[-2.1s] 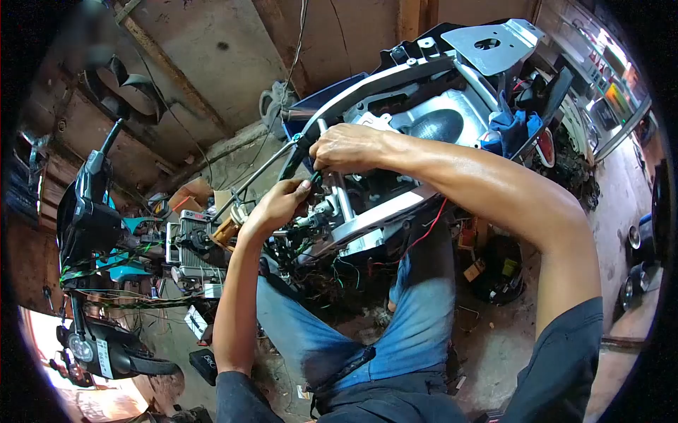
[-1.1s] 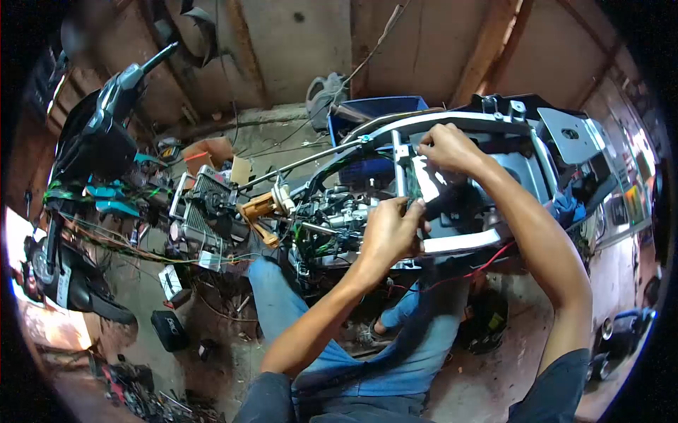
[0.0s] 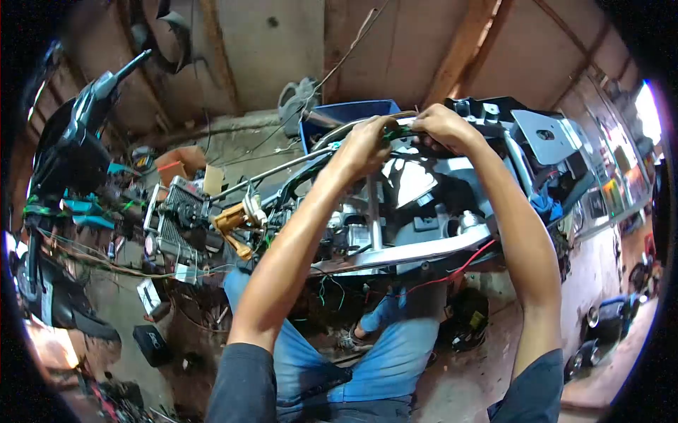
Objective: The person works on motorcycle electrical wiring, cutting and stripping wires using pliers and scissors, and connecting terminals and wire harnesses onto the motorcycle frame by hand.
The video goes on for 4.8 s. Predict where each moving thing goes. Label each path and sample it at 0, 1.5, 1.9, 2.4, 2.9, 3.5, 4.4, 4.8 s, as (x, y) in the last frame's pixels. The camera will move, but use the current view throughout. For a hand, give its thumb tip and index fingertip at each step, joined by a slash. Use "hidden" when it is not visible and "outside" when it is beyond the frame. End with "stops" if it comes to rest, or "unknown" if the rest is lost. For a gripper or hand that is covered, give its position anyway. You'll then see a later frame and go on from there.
black wiring harness with red terminal leads: (403, 129) (411, 121) (421, 106) (410, 99) (411, 100) (416, 103) (416, 105) (424, 105)
left hand: (391, 144)/(395, 121) (410, 127)/(410, 121) (411, 114)/(405, 120) (406, 110)/(402, 109) (407, 106)/(405, 111) (410, 110)/(407, 119) (415, 114)/(407, 118) (405, 119)/(403, 114)
right hand: (411, 126)/(418, 139) (421, 125)/(422, 116) (450, 98)/(446, 77) (425, 92)/(436, 64) (409, 94)/(414, 91) (421, 90)/(421, 90) (423, 92)/(424, 99) (446, 102)/(450, 107)

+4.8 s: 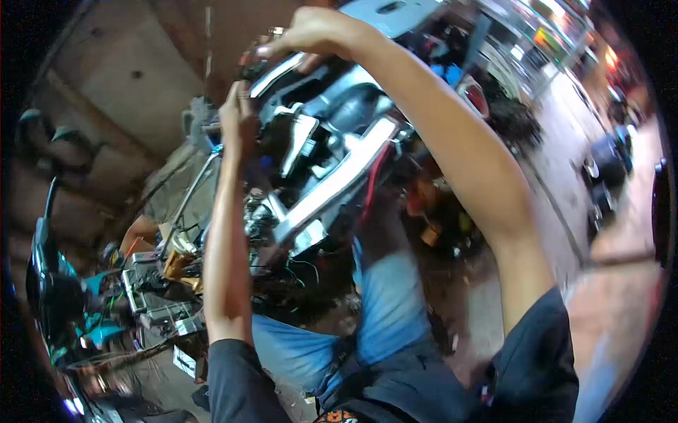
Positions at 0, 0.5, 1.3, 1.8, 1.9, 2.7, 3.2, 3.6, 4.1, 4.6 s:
black wiring harness with red terminal leads: (250, 68) (233, 71) (248, 73) (248, 73) (246, 72) (239, 73) (239, 74) (247, 72) (239, 88) (228, 90)
pliers with teal and yellow handles: hidden hidden hidden hidden hidden (400, 221) (278, 29) (276, 36) (274, 35) (269, 44)
left hand: (246, 90)/(247, 86) (228, 87)/(233, 83) (249, 80)/(248, 93) (246, 80)/(246, 93) (245, 81)/(246, 93) (237, 83)/(243, 90) (235, 84)/(242, 94) (243, 83)/(241, 78) (244, 83)/(246, 87) (234, 87)/(239, 90)
right hand: (253, 54)/(275, 51) (491, 256)/(484, 252) (433, 289)/(433, 287) (434, 285)/(434, 283) (435, 285)/(435, 283) (387, 244)/(372, 239) (256, 55)/(274, 47) (256, 60)/(268, 59) (260, 56)/(271, 53) (251, 52)/(256, 55)

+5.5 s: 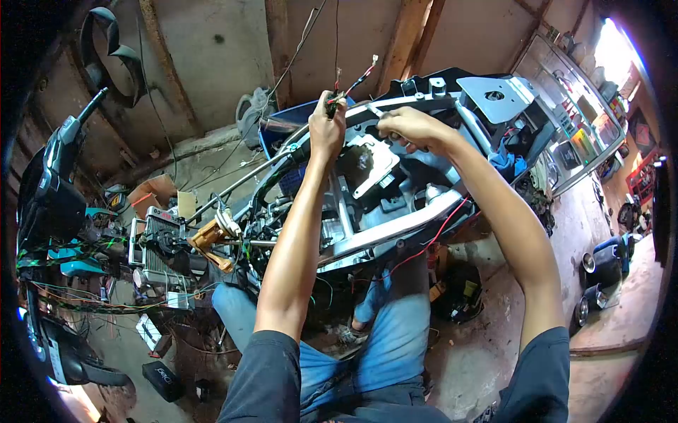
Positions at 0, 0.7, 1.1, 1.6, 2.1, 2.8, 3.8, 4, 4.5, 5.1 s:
pliers with teal and yellow handles: (388, 123) (368, 95) (367, 97) (369, 99) (369, 101) (370, 101) (369, 103) (380, 90) (426, 90) (457, 136)
right hand: (380, 130)/(387, 138) (368, 113)/(366, 101) (367, 113)/(368, 104) (367, 118)/(380, 116) (379, 116)/(381, 115) (372, 112)/(377, 96) (375, 116)/(384, 117) (381, 105)/(391, 107) (424, 112)/(430, 113) (450, 157)/(459, 159)

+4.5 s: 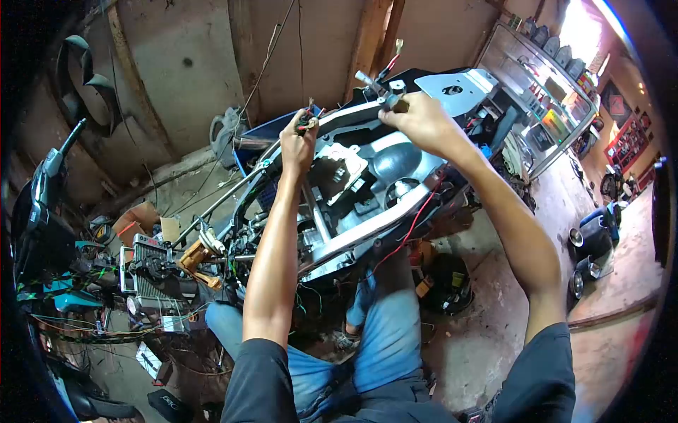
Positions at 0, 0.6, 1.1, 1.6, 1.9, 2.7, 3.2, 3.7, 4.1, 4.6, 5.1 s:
black wiring harness with red terminal leads: (306, 122) (306, 121) (308, 123) (307, 122) (306, 123) (310, 123) (312, 122) (315, 120) (315, 117) (314, 114) (322, 120)
pliers with teal and yellow handles: (383, 94) (418, 134) (498, 271) (440, 326) (441, 319) (483, 210) (328, 88) (346, 79) (350, 81) (355, 108) (353, 94)
right hand: (383, 115)/(390, 115) (413, 154)/(422, 155) (495, 289)/(482, 284) (435, 324)/(430, 326) (436, 314)/(428, 312) (454, 216)/(455, 180) (314, 110)/(318, 101) (327, 100)/(336, 92) (333, 92)/(335, 91) (351, 124)/(354, 118) (332, 108)/(343, 103)

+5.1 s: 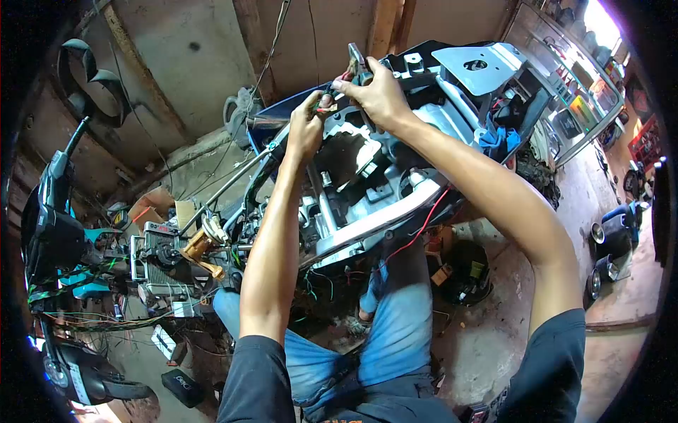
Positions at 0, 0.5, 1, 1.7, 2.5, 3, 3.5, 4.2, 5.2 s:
black wiring harness with red terminal leads: (327, 98) (329, 103) (328, 106) (329, 109) (308, 105) stops
pliers with teal and yellow handles: (360, 69) (370, 65) (369, 65) (366, 62) (354, 96) (331, 98) (334, 104) (335, 100) (339, 105)
left hand: (329, 96)/(329, 101) (340, 98)/(336, 101) (336, 96)/(331, 98) (335, 98)/(332, 98) (312, 94)/(317, 103) (315, 99)/(325, 107) (314, 102)/(320, 115) (316, 102)/(318, 115) (312, 102)/(325, 108)
right hand: (337, 85)/(350, 79) (346, 79)/(359, 73) (345, 77)/(357, 72) (344, 75)/(355, 72) (355, 114)/(342, 88) (342, 117)/(329, 88) (347, 112)/(351, 103) (353, 114)/(357, 99) (332, 123)/(330, 121)

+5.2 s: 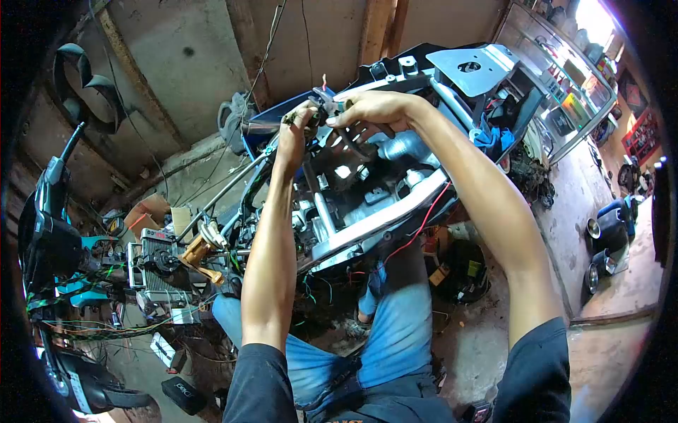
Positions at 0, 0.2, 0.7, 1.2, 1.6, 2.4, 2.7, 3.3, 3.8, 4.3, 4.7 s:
black wiring harness with red terminal leads: (306, 112) (304, 113) (310, 120) (303, 114) (329, 119) (329, 116) (326, 112) (316, 119) (292, 125) (314, 128) (345, 129)
pliers with teal and yellow handles: (336, 109) (336, 107) (371, 45) (495, 297) (456, 348) (396, 152) (343, 91) (354, 81) (352, 75) (351, 83) (355, 89)
left hand: (309, 106)/(321, 112) (309, 103)/(318, 114) (321, 107)/(323, 118) (313, 109)/(317, 118) (342, 109)/(332, 113) (344, 125)/(327, 109) (329, 127)/(322, 105) (321, 106)/(322, 103) (311, 111)/(317, 112) (323, 120)/(326, 116) (332, 126)/(331, 114)
right hand: (329, 126)/(327, 124) (332, 125)/(332, 123) (357, 58)/(369, 58) (483, 311)/(482, 306) (447, 350)/(447, 348) (391, 165)/(381, 127) (346, 103)/(342, 93) (350, 93)/(354, 91) (350, 87)/(354, 82) (348, 95)/(356, 89) (353, 101)/(355, 98)

